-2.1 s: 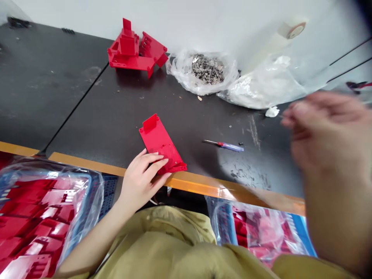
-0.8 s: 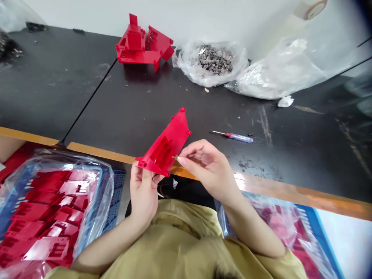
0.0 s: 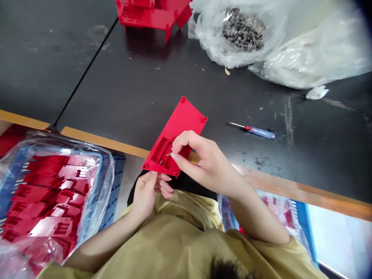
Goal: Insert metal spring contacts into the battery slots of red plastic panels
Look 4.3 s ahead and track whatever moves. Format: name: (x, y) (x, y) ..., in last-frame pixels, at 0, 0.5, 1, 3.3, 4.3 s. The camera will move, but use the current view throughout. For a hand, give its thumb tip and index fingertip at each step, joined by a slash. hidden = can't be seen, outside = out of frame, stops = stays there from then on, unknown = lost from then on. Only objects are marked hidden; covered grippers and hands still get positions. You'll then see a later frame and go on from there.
red plastic panel with battery slots: (176, 136) (178, 135) (184, 134) (189, 135) (191, 137)
left hand: (160, 168)/(168, 178) (168, 170)/(172, 180) (174, 173)/(182, 179) (176, 172)/(183, 180) (178, 175)/(187, 180)
right hand: (176, 155)/(178, 157) (180, 162)/(184, 166) (188, 165)/(191, 173) (197, 150)/(197, 159) (194, 167)/(196, 181)

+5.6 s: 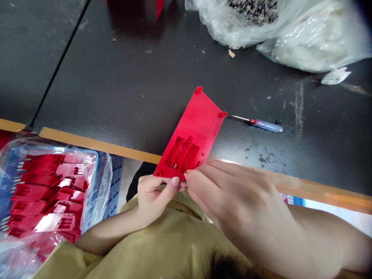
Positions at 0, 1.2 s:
right hand: (200, 178)/(209, 207) (255, 111)/(279, 92)

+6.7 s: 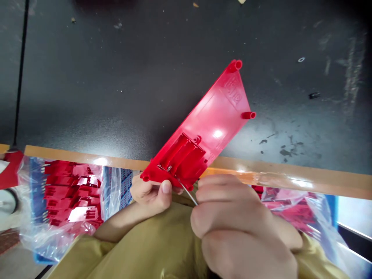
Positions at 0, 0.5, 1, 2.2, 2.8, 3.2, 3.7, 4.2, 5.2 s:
red plastic panel with battery slots: hidden (198, 133) (199, 138) (222, 153) (222, 153) (222, 153) (222, 153) (222, 153) (316, 202)
small blue-handled screwdriver: hidden hidden (323, 213) (306, 209) (332, 233) outside (353, 232) (351, 232) hidden

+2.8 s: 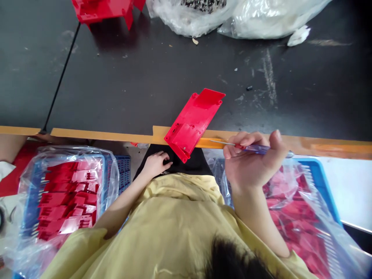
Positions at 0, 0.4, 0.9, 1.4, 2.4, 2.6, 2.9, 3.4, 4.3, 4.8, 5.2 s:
red plastic panel with battery slots: (194, 124) (194, 124) (194, 124) (194, 124) (234, 127) (247, 128) (214, 127) (203, 128) (203, 150) (197, 161) (195, 160)
small blue-handled screwdriver: (250, 148) (288, 132) (266, 150) (264, 149) (329, 171) (362, 182) (271, 180) (207, 179) (287, 185) (284, 199) (278, 201)
small metal spring contact: hidden hidden hidden hidden (173, 150) (206, 141) (238, 133) (234, 130) hidden hidden hidden
left hand: (170, 163)/(169, 161) (159, 150)/(157, 150) (170, 176)/(169, 178) (183, 162)/(183, 157) (171, 152)/(168, 155) (196, 141)/(191, 150) (228, 130)/(227, 151) (223, 129)/(223, 146) (205, 155)/(214, 164) (197, 165)/(196, 169) (199, 164)/(195, 166)
right hand: (280, 129)/(246, 147) (323, 103)/(288, 126) (271, 131)/(260, 149) (272, 131)/(258, 149) unknown

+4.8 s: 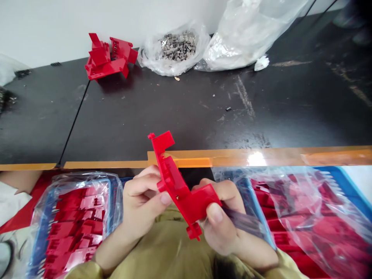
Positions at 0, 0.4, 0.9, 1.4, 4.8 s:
red plastic panel with battery slots: (177, 186) (174, 186) (165, 148) (160, 152) (142, 191)
small blue-handled screwdriver: (237, 219) (231, 221) (206, 174) hidden (204, 155)
small metal spring contact: hidden hidden hidden (189, 157) (180, 160)
left hand: (173, 191)/(171, 195) (174, 191)/(171, 192) (187, 162)/(193, 165) (175, 183)/(174, 174) unknown
right hand: (209, 205)/(203, 208) (207, 210)/(201, 212) (196, 171)/(194, 179) unknown

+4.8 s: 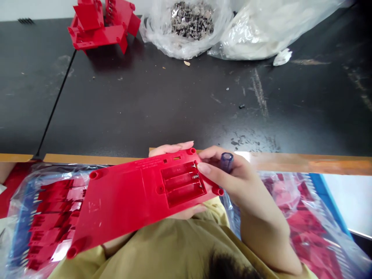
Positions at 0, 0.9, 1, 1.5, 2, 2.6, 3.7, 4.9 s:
red plastic panel with battery slots: (145, 198) (174, 189) (182, 191) (201, 157) (187, 160) (179, 158) (189, 146) (186, 143)
small blue-handled screwdriver: (227, 162) (227, 167) (232, 170) (282, 157) (234, 174) (214, 161) (195, 174) (188, 173)
right hand: (198, 161)/(194, 163) (212, 178)/(197, 180) (215, 177)/(200, 180) (239, 153)/(226, 164) (200, 175)/(203, 184) (182, 162)/(187, 174) (199, 180)/(192, 169) (190, 170)/(184, 173)

